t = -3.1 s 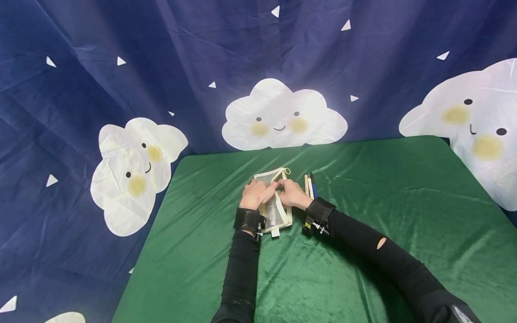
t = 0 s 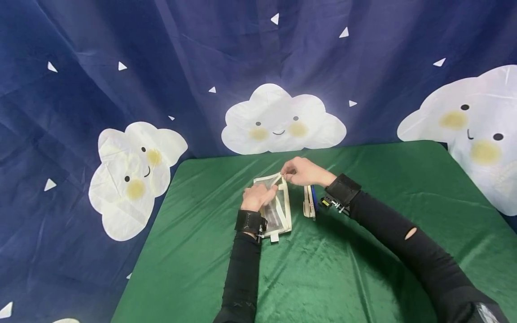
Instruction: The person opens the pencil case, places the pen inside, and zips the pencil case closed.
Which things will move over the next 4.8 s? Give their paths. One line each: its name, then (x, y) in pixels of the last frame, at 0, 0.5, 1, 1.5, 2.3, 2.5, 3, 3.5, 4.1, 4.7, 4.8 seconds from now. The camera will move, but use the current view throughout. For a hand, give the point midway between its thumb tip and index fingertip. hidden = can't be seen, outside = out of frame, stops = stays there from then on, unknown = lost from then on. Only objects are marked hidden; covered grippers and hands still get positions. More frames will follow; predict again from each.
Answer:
blue pen: (314, 196) (314, 196) (314, 196) (314, 196) (314, 201) (316, 201) (321, 197) (331, 180) (315, 165) (294, 175) (290, 178)
right hand: (284, 177) (299, 161) (309, 170) (313, 180) (310, 182) (309, 182) (318, 176) (329, 156) (322, 143) (302, 154) (299, 157)

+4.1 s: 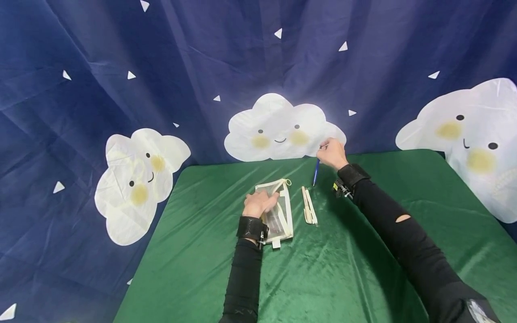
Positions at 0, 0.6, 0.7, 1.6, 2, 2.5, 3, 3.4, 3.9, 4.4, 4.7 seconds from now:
blue pen: (317, 170) (296, 180) (292, 183) (283, 195) (279, 200) (273, 211) (271, 218) (271, 219) (273, 220) hidden hidden
right hand: (322, 150) (304, 161) (300, 163) (285, 182) (281, 189) (278, 200) (274, 202) (273, 205) (276, 213) stops

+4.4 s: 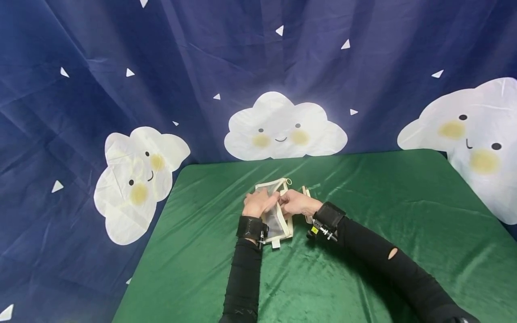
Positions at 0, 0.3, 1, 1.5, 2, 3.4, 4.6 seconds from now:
white pen: (312, 207) (312, 207) (312, 207) (312, 207) (312, 207) (315, 207) (315, 159)
right hand: (277, 213) (280, 213) (285, 198) (295, 175) (310, 183) (309, 188) (325, 142)

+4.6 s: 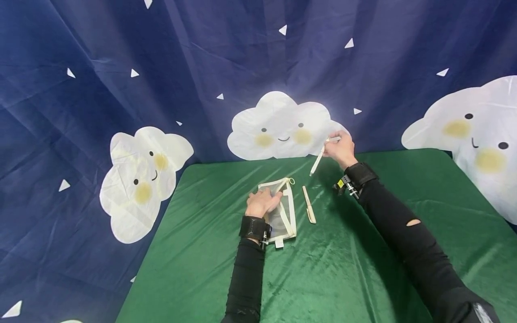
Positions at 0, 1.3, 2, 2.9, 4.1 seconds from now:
white pen: (318, 159) (283, 198) (281, 206) hidden hidden
right hand: (328, 141) (285, 187) (279, 199) (283, 210) (303, 181)

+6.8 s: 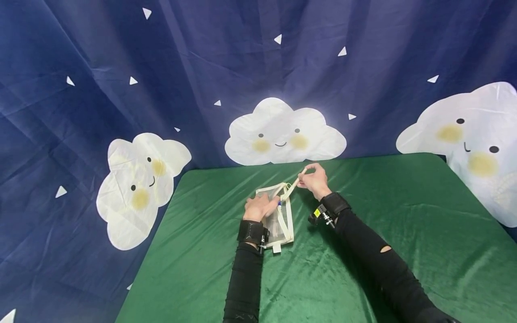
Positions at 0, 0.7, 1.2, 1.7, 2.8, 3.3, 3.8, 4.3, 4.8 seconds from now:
cream pen: (294, 184) (282, 198) (277, 207) (275, 214) hidden hidden hidden hidden hidden
left hand: (271, 196) (272, 195) (272, 195) (272, 195) (272, 193) (272, 195) (284, 197) stops
right hand: (303, 172) (286, 189) (279, 199) (276, 202) (283, 202) (296, 182) (289, 185) stops

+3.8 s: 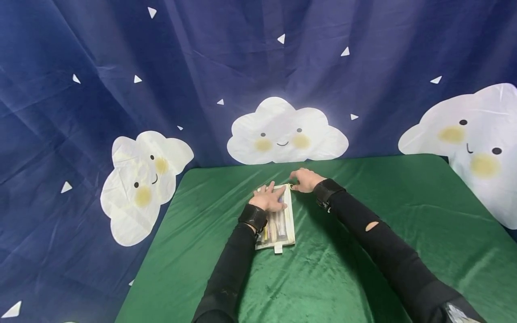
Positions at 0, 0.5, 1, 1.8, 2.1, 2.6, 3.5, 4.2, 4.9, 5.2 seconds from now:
right hand: (291, 184) (292, 189) (289, 188) (288, 190) (288, 190) (291, 194) (292, 201) (291, 209) (294, 220) (295, 224)

